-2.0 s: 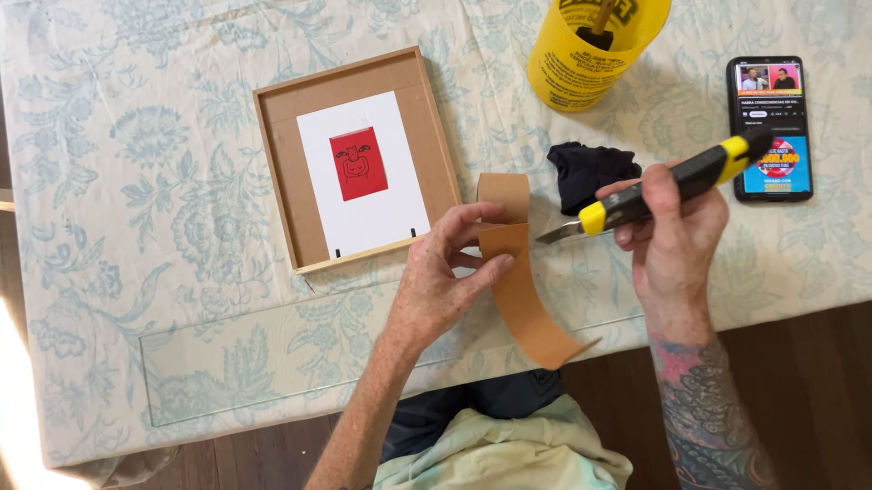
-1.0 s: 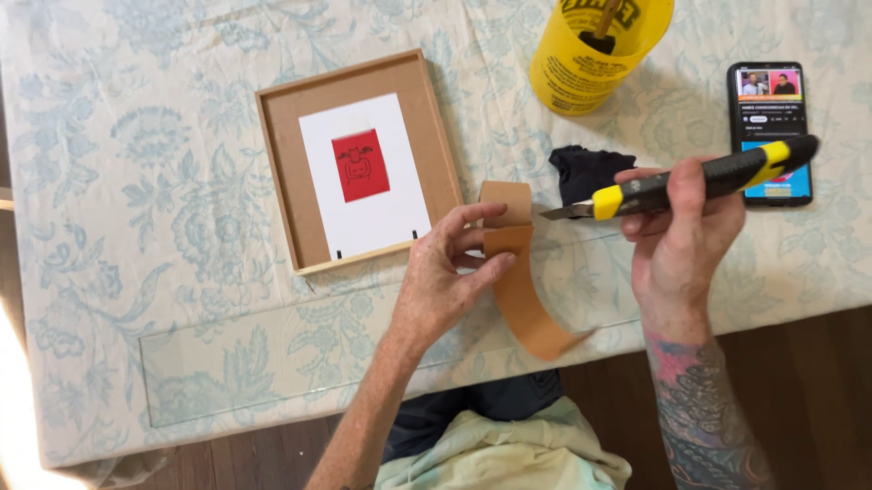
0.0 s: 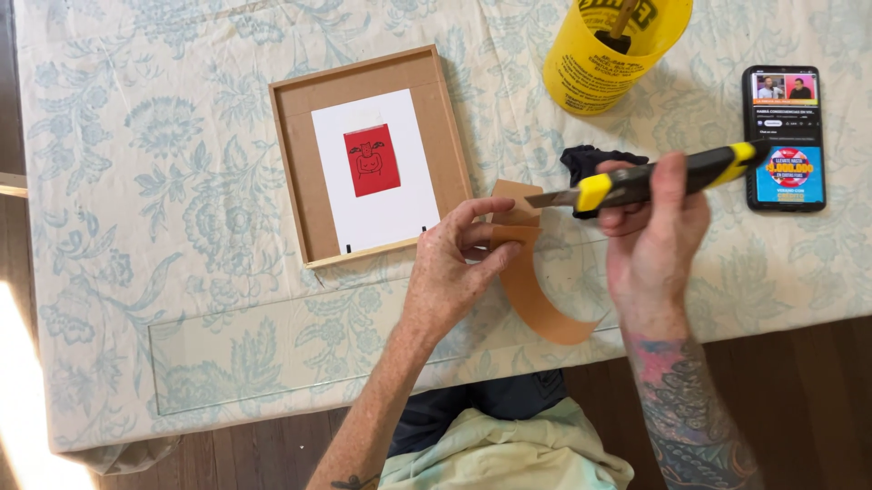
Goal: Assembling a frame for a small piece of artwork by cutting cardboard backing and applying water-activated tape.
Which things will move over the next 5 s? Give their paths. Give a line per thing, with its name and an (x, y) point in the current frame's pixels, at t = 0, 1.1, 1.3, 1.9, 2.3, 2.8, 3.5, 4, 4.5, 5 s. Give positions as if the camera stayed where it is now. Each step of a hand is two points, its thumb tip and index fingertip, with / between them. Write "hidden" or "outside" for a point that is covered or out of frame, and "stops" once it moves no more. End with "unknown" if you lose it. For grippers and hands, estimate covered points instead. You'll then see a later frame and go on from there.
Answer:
yellow and black utility knife: (654, 178) (615, 186) (620, 192) (809, 189) (709, 222) (712, 243) stops
roll of brown paper tape: (518, 201) (515, 198) (515, 198) (517, 194) (527, 176) (549, 142) (486, 125) (474, 91) (472, 90) (480, 89)
strip of brown paper tape: (534, 302) (534, 299) (537, 298) (545, 299) (547, 286) (533, 292) (488, 344) (469, 344) (475, 343) (482, 346)
left hand: (518, 252)/(512, 203) (521, 247)/(515, 200) (522, 246)/(517, 202) (522, 249)/(525, 212) (522, 233)/(524, 150) (515, 247)/(521, 205) (465, 295)/(469, 254) (438, 299)/(443, 267) (442, 298)/(443, 271) (466, 307)/(418, 280)
right hand: (667, 162)/(645, 175) (604, 170)/(599, 179) (609, 175)/(595, 191) (784, 166)/(762, 177) (685, 234)/(708, 186) (612, 178)/(616, 130) (500, 115)/(503, 98) (484, 69)/(506, 55) (477, 125)/(488, 85) (465, 285)/(456, 272)

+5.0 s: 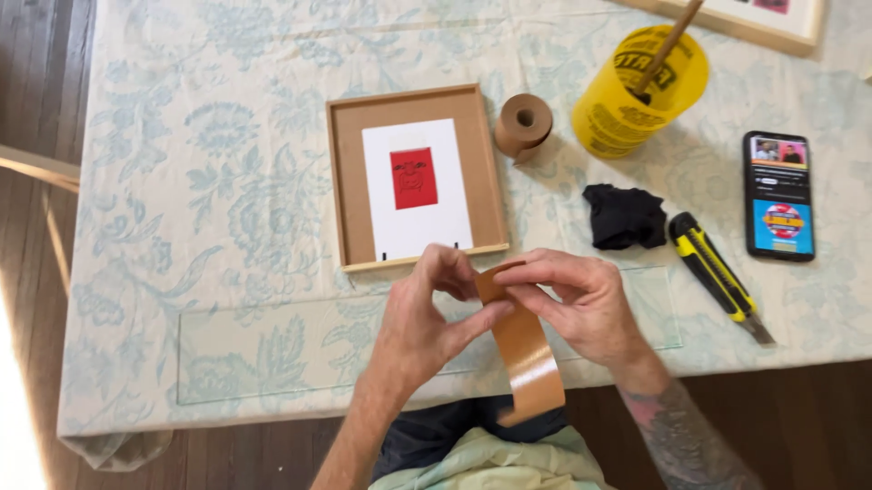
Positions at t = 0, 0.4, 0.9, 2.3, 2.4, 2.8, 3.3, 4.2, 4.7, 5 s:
strip of brown paper tape: (525, 347) (518, 351) (554, 366) (549, 333) (545, 316) (506, 294) (454, 320) (473, 327) stops
foam brush with wooden handle: (664, 52) (664, 52) (664, 52) (664, 52) (664, 52) (664, 52) (664, 52) (677, 67) (705, 72) (710, 69)
left hand: (511, 309)/(470, 280) (520, 281)/(526, 271) (502, 271)/(515, 265) (547, 277)/(541, 265) (540, 274)/(542, 269) (418, 265)/(418, 264) (338, 317)/(356, 311) (674, 148)/(647, 47) (659, 160)/(662, 57) (658, 161)/(665, 58)
right hand: (509, 290)/(503, 278) (508, 309)/(513, 289) (538, 323)/(550, 300) (532, 317)/(548, 297) (539, 319)/(558, 299) (583, 342)/(587, 300) (510, 308)/(506, 271) (656, 68)/(666, 65) (676, 71)/(723, 63) (683, 67)/(731, 67)

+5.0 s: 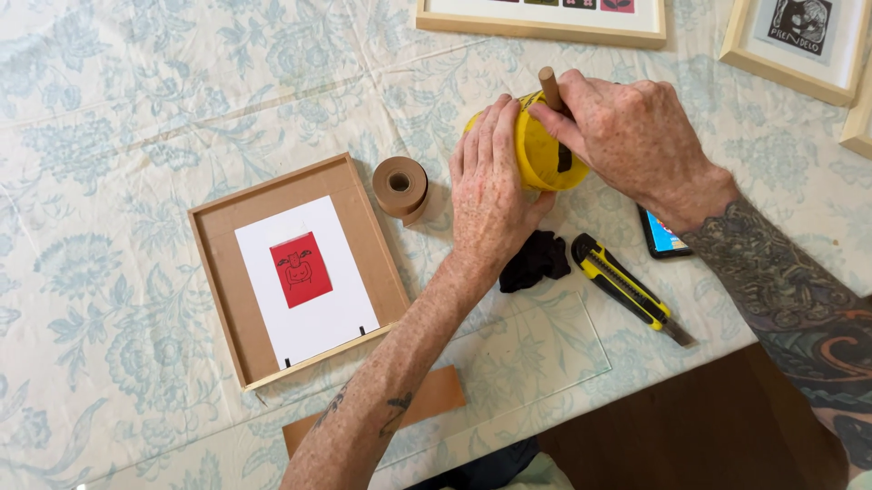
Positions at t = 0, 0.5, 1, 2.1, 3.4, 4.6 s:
strip of brown paper tape: (416, 397) (416, 397) (416, 397) (396, 394) (376, 406) (365, 416)
foam brush with wooden handle: (556, 112) (626, 75) (615, 258) (386, 426) (436, 393) (418, 426)
left hand: (544, 195)/(514, 106) (564, 181)/(495, 76) (328, 380)/(332, 371) (303, 463)/(304, 455) stops
right hand: (534, 110)/(576, 103) (665, 31)/(659, 52) (656, 242)/(637, 233) (357, 447)/(363, 436) (416, 426)/(409, 412) (394, 458)/(384, 439)

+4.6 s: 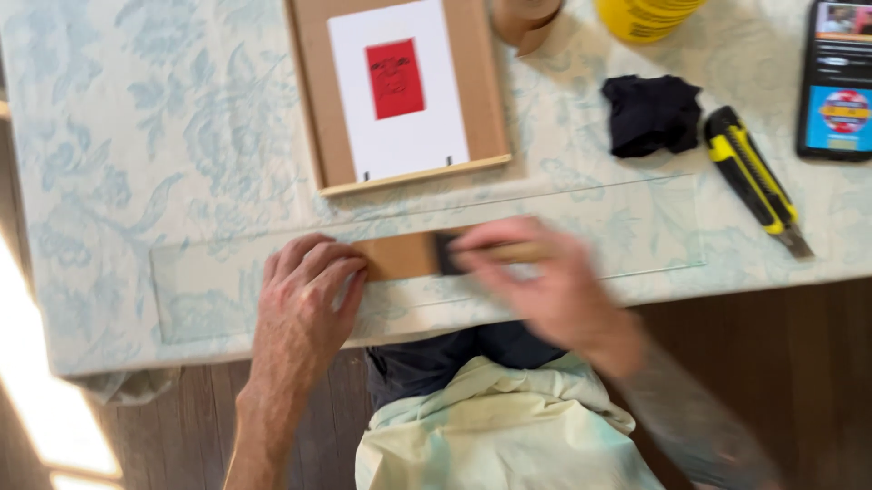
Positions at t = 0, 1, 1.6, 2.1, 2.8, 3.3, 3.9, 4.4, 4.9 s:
strip of brown paper tape: (420, 255) (440, 252) (438, 256) (437, 260) (439, 254) (441, 250) (450, 244) (424, 249) (324, 257)
foam brush with wooden handle: (490, 253) (692, 210) (362, 259) (394, 245) (303, 266) outside stops
left hand: (365, 271)/(364, 265) (373, 279)/(386, 259) (542, 312)/(500, 289) (536, 310)/(489, 261) (537, 311)/(500, 290) (476, 282)/(483, 246) (449, 266)/(448, 251) (417, 282)/(352, 238) (404, 305)/(313, 217)
right hand: (468, 268)/(462, 246) (673, 206)/(667, 200) (324, 291)/(349, 269) (347, 286)/(366, 262) (279, 298)/(302, 270) unknown

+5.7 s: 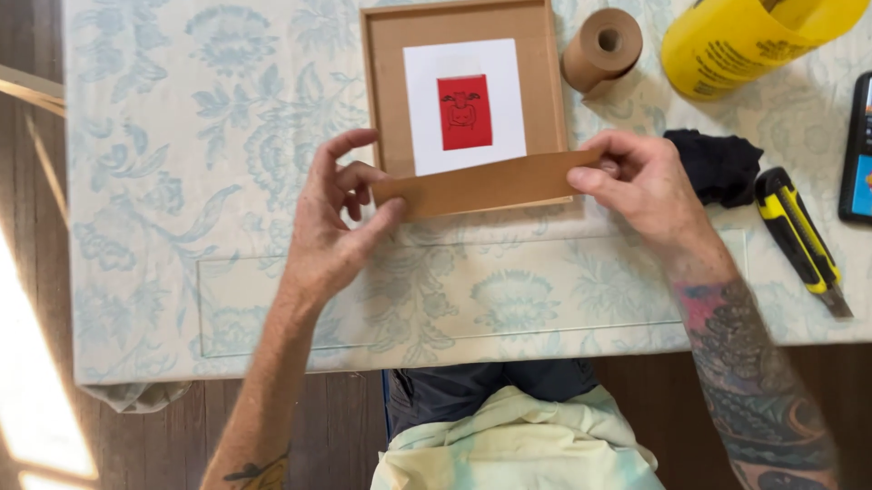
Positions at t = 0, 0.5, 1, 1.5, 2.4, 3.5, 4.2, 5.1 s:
left hand: (394, 208)/(374, 138) (395, 197)/(384, 137) (394, 198)/(385, 140) (396, 198)/(387, 141) (395, 197)/(389, 141) (396, 197)/(389, 141) (394, 197)/(385, 134) (400, 204)/(391, 140)
right hand: (573, 174)/(578, 164) (553, 186)/(556, 177) (552, 189)/(559, 177) (554, 193)/(559, 175) (566, 196)/(583, 161) (568, 197)/(588, 163) (569, 198)/(594, 164) (574, 202)/(596, 167)

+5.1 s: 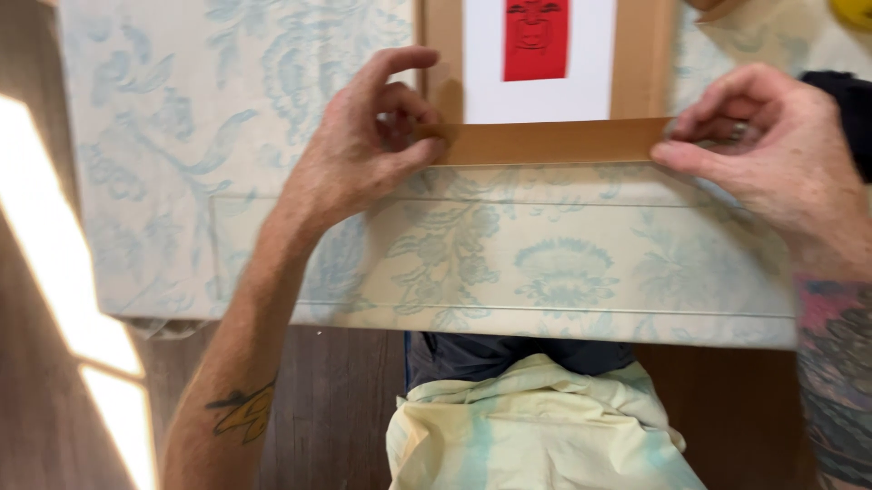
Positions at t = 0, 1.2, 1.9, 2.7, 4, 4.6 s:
left hand: (443, 149)/(438, 65) (438, 149)/(439, 61) (437, 147)/(434, 68) (433, 155)/(439, 72) (421, 145)/(420, 50) (414, 143)/(410, 66)

